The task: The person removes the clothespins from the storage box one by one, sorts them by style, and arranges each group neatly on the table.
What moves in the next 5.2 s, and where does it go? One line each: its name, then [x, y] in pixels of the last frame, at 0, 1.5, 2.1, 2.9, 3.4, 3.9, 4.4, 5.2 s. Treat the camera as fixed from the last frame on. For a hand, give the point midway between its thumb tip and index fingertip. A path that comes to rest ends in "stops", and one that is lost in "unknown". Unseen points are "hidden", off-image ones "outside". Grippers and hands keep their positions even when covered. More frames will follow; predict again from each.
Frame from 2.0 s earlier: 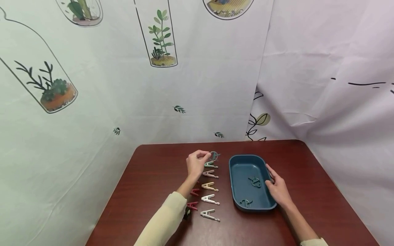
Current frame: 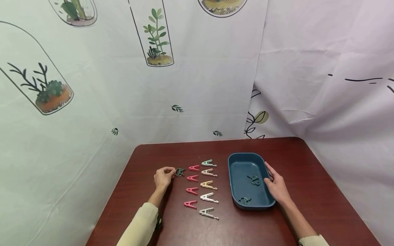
left hand: [171, 171] [220, 142] [243, 166] [248, 188] [253, 183] [256, 180] [256, 179] [259, 180]

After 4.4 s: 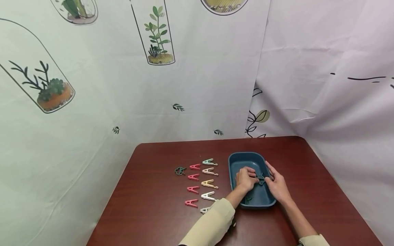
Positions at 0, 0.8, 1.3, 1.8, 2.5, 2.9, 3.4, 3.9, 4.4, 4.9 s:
dark green ring clip: [260, 180] [261, 176] [261, 170] [261, 165] [255, 156] [252, 157] [238, 158] [210, 164] [190, 172] [179, 179]
left hand: [257, 177] [260, 178] [258, 171] [257, 165] [251, 156] [247, 157] [231, 160] [204, 166] [181, 173] [170, 180]

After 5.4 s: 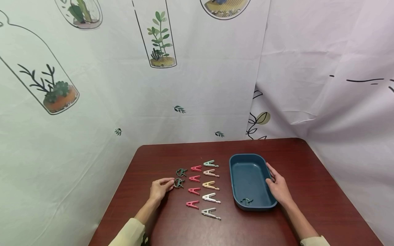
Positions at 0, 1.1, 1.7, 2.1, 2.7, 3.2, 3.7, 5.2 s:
left hand: [170, 183] [169, 182] [169, 167] [197, 161] [245, 182] [253, 192] [255, 202] [256, 204]

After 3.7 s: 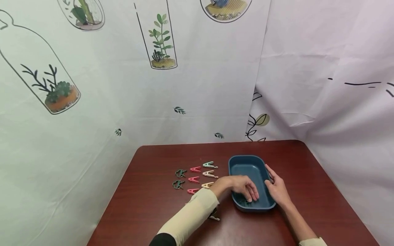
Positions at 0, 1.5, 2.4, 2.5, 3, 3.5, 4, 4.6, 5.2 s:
dark green ring clip: [247, 202] [247, 203] [249, 197] [248, 195] [238, 184] [213, 175] [192, 178] [174, 193] [170, 198]
left hand: [254, 203] [254, 206] [249, 192] [247, 190] [235, 180] [207, 172] [184, 175] [166, 190] [159, 201]

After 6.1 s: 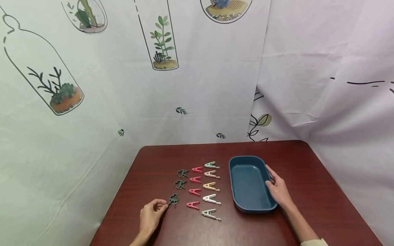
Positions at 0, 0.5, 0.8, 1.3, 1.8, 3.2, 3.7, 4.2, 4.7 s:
left hand: [163, 208] [162, 197] [167, 196] [171, 200] [172, 202] [171, 196] [173, 199] stops

